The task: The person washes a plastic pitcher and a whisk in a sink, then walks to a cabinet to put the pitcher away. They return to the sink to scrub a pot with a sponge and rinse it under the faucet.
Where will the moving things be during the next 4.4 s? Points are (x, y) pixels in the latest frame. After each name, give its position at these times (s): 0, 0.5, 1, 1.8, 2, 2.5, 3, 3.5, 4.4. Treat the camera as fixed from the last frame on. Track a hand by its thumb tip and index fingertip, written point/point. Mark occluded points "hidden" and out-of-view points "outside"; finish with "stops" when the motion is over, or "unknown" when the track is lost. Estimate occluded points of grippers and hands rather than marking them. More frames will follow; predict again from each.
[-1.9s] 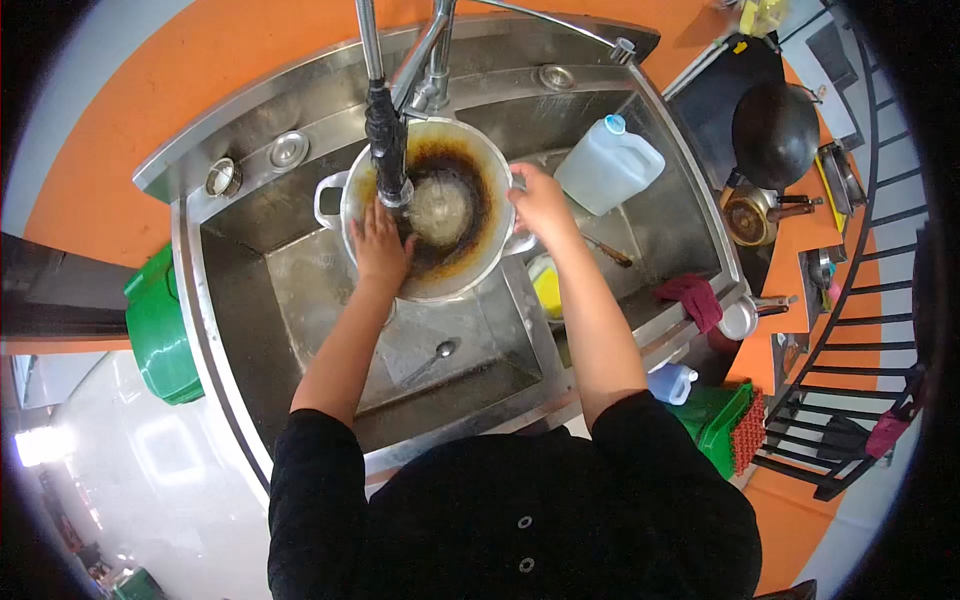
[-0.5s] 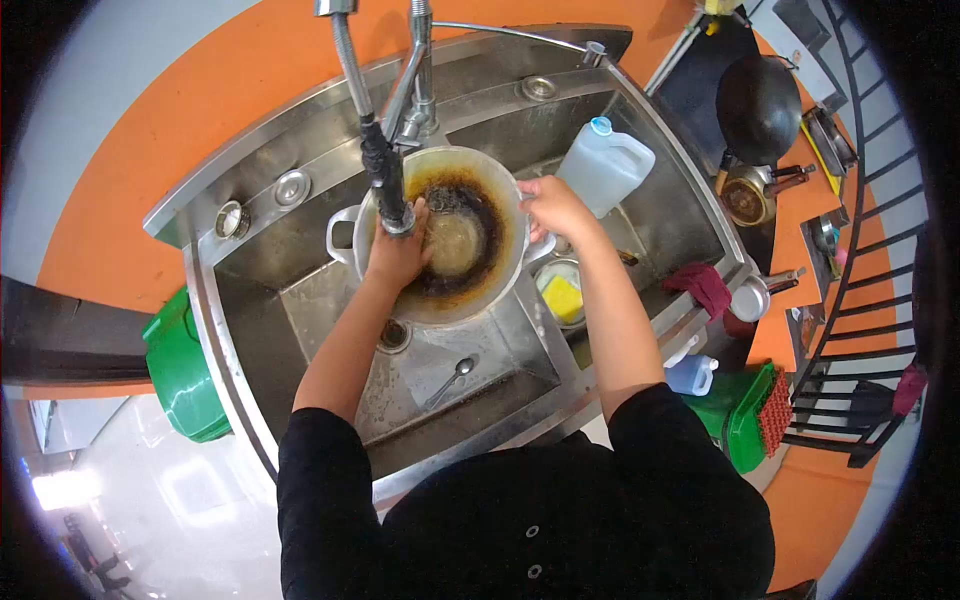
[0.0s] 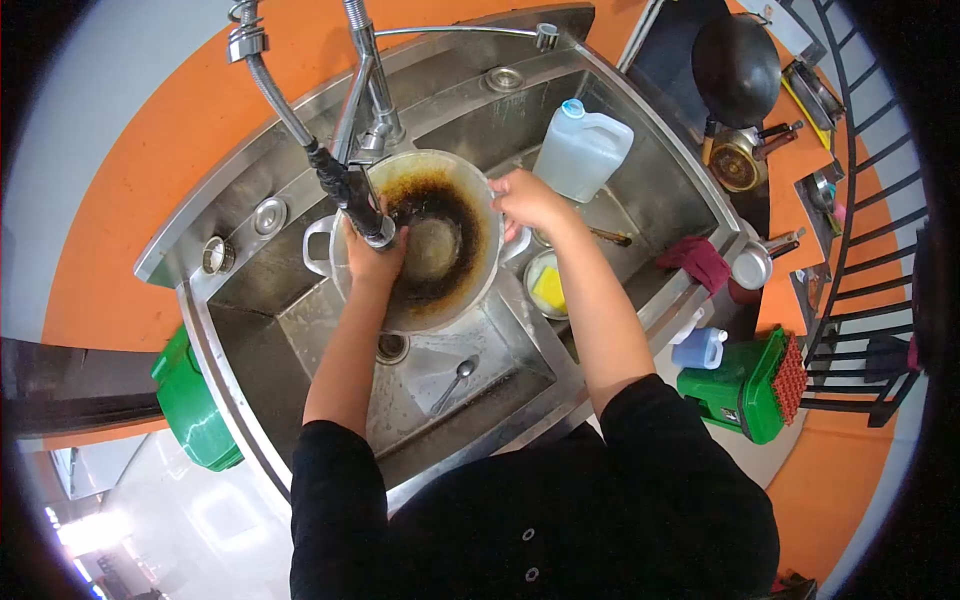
scorched two-handled metal pot: (420, 240) (421, 243) (417, 242) (407, 271) (402, 265) (391, 251) (407, 270) (421, 330) (399, 327)
left hand: (408, 232)/(385, 195) (433, 240)/(429, 203) (435, 222)/(427, 184) (427, 339)/(427, 327) (402, 333)/(392, 326) (394, 318)/(380, 312) (387, 311)/(378, 304) (416, 382)/(413, 380) (419, 388)/(417, 380)
right hand: (497, 207)/(487, 188) (497, 209)/(486, 190) (503, 214)/(490, 201) (469, 222)/(452, 203) (466, 243)/(457, 217) (528, 232)/(520, 223) (561, 308)/(551, 277) (554, 286)/(543, 268) (517, 302)/(501, 286)

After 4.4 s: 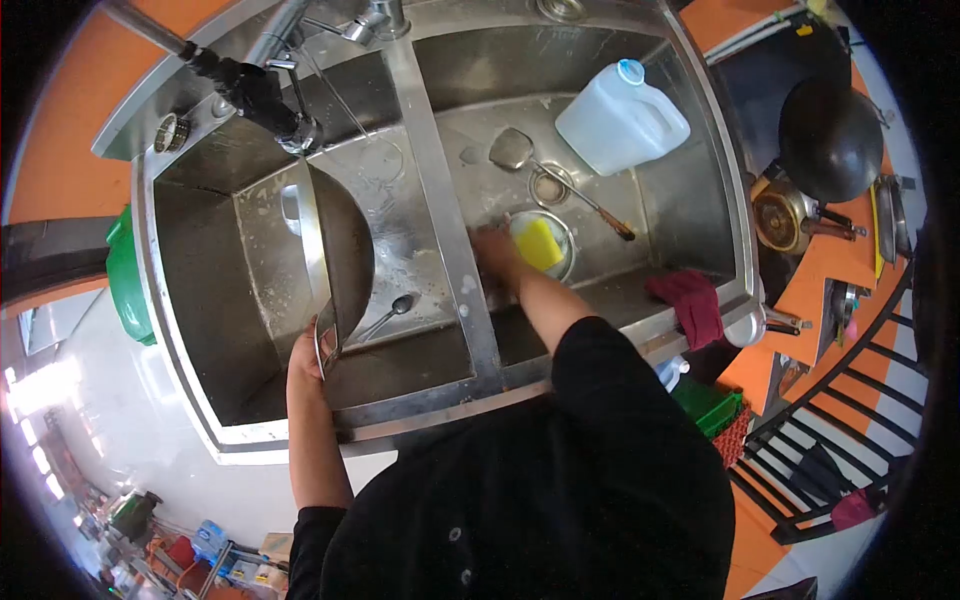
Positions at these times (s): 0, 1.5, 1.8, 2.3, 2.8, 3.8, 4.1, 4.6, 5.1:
scorched two-handled metal pot: (330, 252) (341, 274) (339, 272) (333, 271) (334, 284) (277, 289) (282, 288) (263, 277) (269, 278)
yellow sponge: (538, 244) (564, 245) (559, 247) (534, 259) (563, 250) (289, 303) (277, 312) (275, 340) (266, 273)
left hand: (331, 326)/(333, 316) (317, 336)/(316, 334) (319, 333)/(316, 323) (315, 332)/(308, 322) (312, 346)/(304, 326) (286, 350)/(274, 316) (292, 346)/(283, 314) (284, 348)/(271, 313) (289, 347)/(270, 310)
right hand: (480, 258)/(469, 232) (565, 236)/(564, 210) (565, 230)/(555, 209) (532, 253)/(541, 215) (551, 233)/(557, 213) (278, 282)/(261, 253) (284, 294)/(266, 285) (276, 329)/(249, 317) (264, 255)/(248, 222)

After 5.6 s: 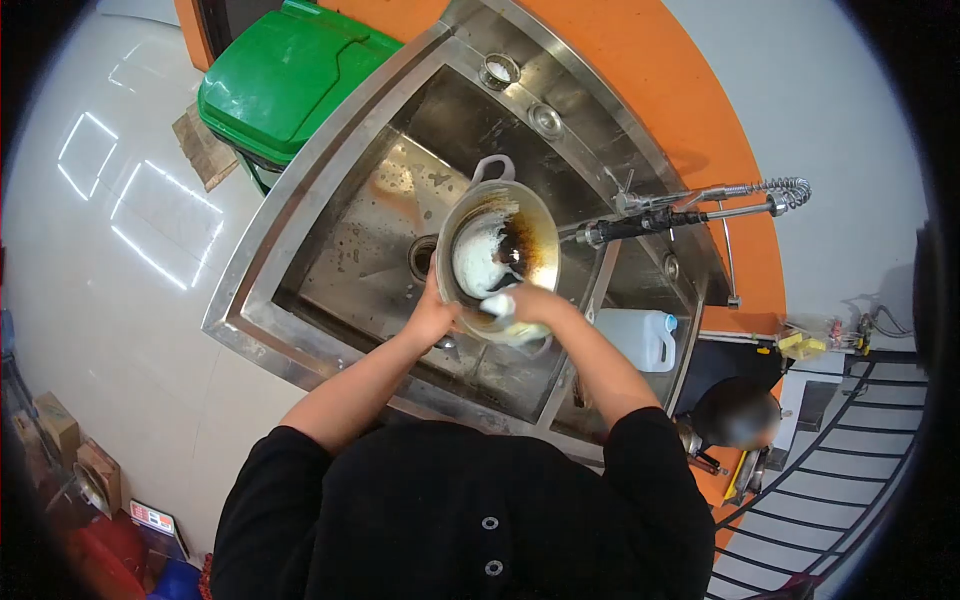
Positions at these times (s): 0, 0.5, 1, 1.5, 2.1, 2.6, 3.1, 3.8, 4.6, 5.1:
scorched two-handled metal pot: (499, 259) (490, 257) (488, 259) (498, 271) (501, 282) (504, 281) (491, 275) (510, 278) (517, 265) (509, 220)
yellow sponge: (513, 325) (486, 323) (471, 306) (478, 282) (503, 273) (505, 258) (522, 283) (497, 247) (620, 378) (597, 361)
left hand: (456, 306)/(436, 255) (453, 308)/(436, 255) (455, 308)/(434, 258) (463, 316)/(445, 266) (468, 317)/(454, 271) (468, 314)/(454, 273) (459, 313)/(443, 264) (465, 315)/(456, 277) (473, 304)/(467, 272) (472, 260)/(463, 231)
right hand: (505, 316)/(500, 301) (480, 321)/(469, 296) (453, 293)/(452, 262) (477, 306)/(481, 267) (493, 282)/(503, 253) (499, 252)/(499, 249) (528, 300)/(527, 267) (499, 274)/(511, 234) (602, 388)/(604, 372) (634, 326)/(630, 317)

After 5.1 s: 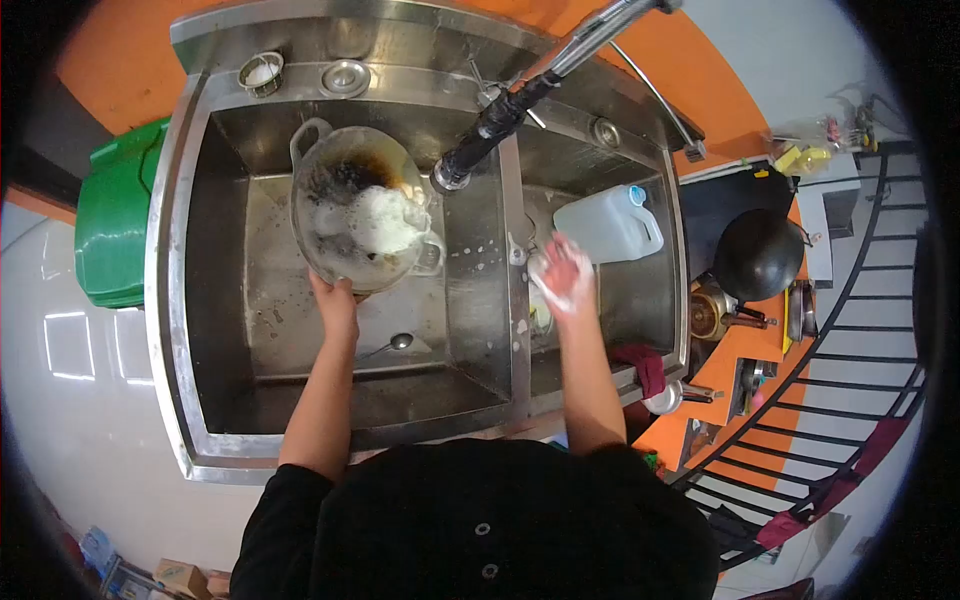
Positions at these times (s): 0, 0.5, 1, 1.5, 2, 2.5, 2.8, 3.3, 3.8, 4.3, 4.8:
scorched two-handled metal pot: (360, 210) (331, 225) (346, 227) (361, 214) (353, 216) (350, 227) (366, 224) (371, 230) (371, 229) (383, 230) (449, 235)
left hand: (344, 279)/(321, 254) (336, 285)/(302, 266) (346, 287)/(316, 265) (356, 284)/(326, 254) (354, 283)/(317, 250) (351, 278)/(316, 257) (360, 280)/(337, 256) (363, 282)/(346, 263) (362, 284)/(340, 261) (365, 284)/(350, 263) (399, 295)/(409, 291)
right hand: (567, 249)/(558, 238) (449, 151)/(456, 149) (456, 132)/(454, 138) (379, 274)/(381, 257) (357, 246)/(350, 237) (453, 125)/(465, 148) (425, 126)/(433, 142) (467, 124)/(477, 129) (461, 128)/(469, 128) (445, 189)/(449, 186) (516, 233)/(511, 218)

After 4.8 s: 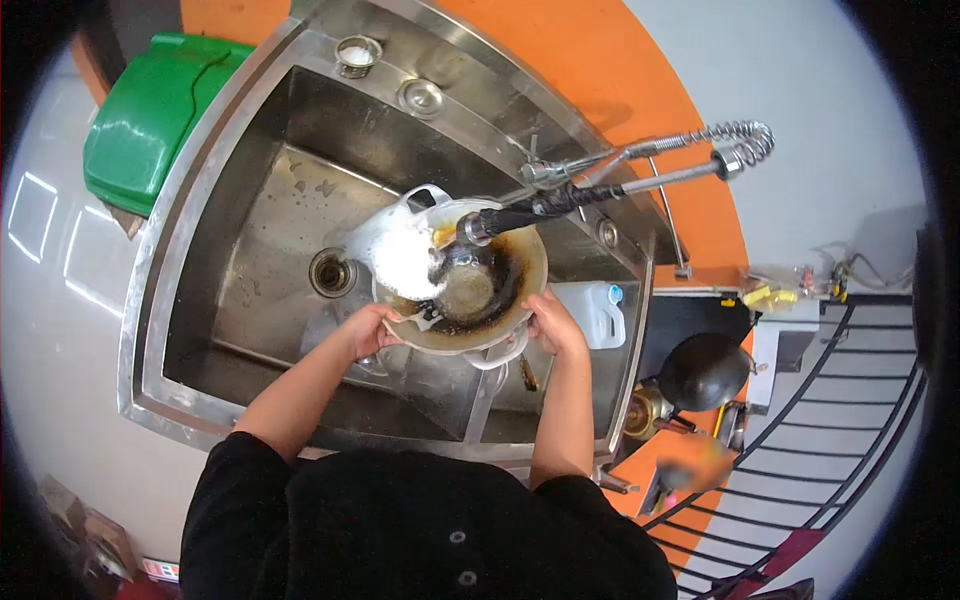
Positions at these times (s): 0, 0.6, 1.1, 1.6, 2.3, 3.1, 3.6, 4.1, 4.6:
scorched two-handled metal pot: (462, 277) (504, 255) (482, 254) (477, 266) (488, 293) (464, 282) (439, 253) (399, 180) (414, 189)
left hand: (395, 314)/(403, 314) (463, 229)/(465, 228) (498, 242)/(520, 225) (420, 241)/(441, 217) (453, 331)/(453, 329) (445, 199)/(432, 186) (375, 226)/(369, 220) (335, 195)/(328, 190) (353, 207)/(352, 203)
right hand: (524, 296)/(520, 282) (542, 305)/(553, 281) (519, 305)/(528, 278) (511, 300)/(526, 268) (513, 305)/(528, 270) (514, 307)/(531, 276) (511, 285)/(520, 265) (510, 172)/(501, 180) (364, 264)/(369, 233)

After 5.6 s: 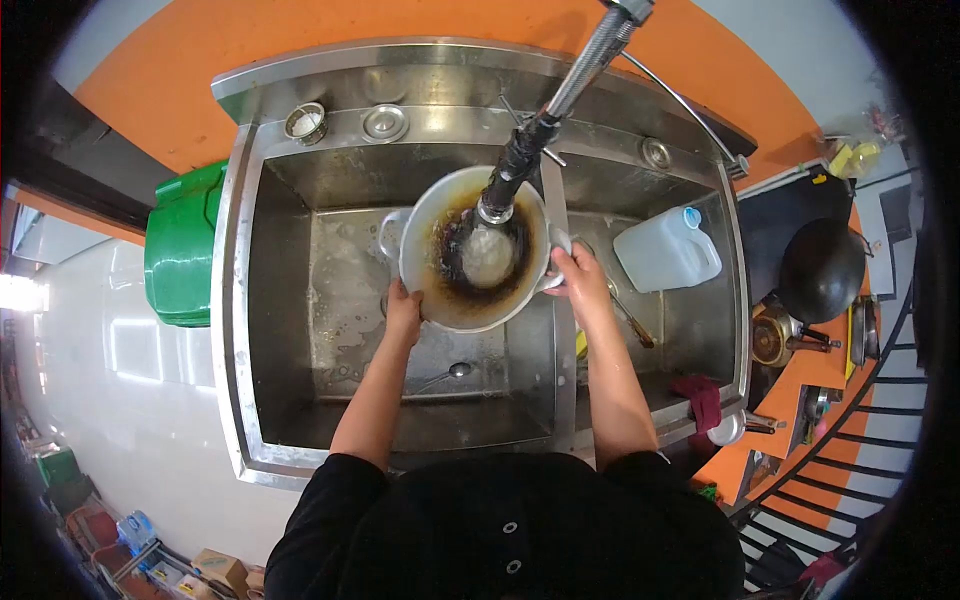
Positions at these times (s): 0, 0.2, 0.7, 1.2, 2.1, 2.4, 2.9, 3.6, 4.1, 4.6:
scorched two-handled metal pot: (474, 249) (472, 276) (462, 286) (439, 271) (466, 230) (464, 200) (470, 186) (431, 215) (396, 222) (383, 248)
left hand: (422, 291)/(412, 271) (428, 312)/(429, 299) (416, 320)/(441, 332) (370, 282)/(389, 279) (386, 253)/(397, 247) (440, 209)/(439, 180) (431, 179)/(428, 162) (351, 248)/(376, 233) (319, 279)/(348, 259) (307, 307)/(330, 287)
right hand: (556, 250)/(551, 256) (526, 268)/(527, 273) (486, 209)/(485, 214) (486, 160)/(479, 177) (519, 175)/(510, 176) (516, 169)/(511, 168) (524, 159)/(516, 160) (543, 178)/(538, 176) (551, 341)/(527, 329) (488, 154)/(494, 180)

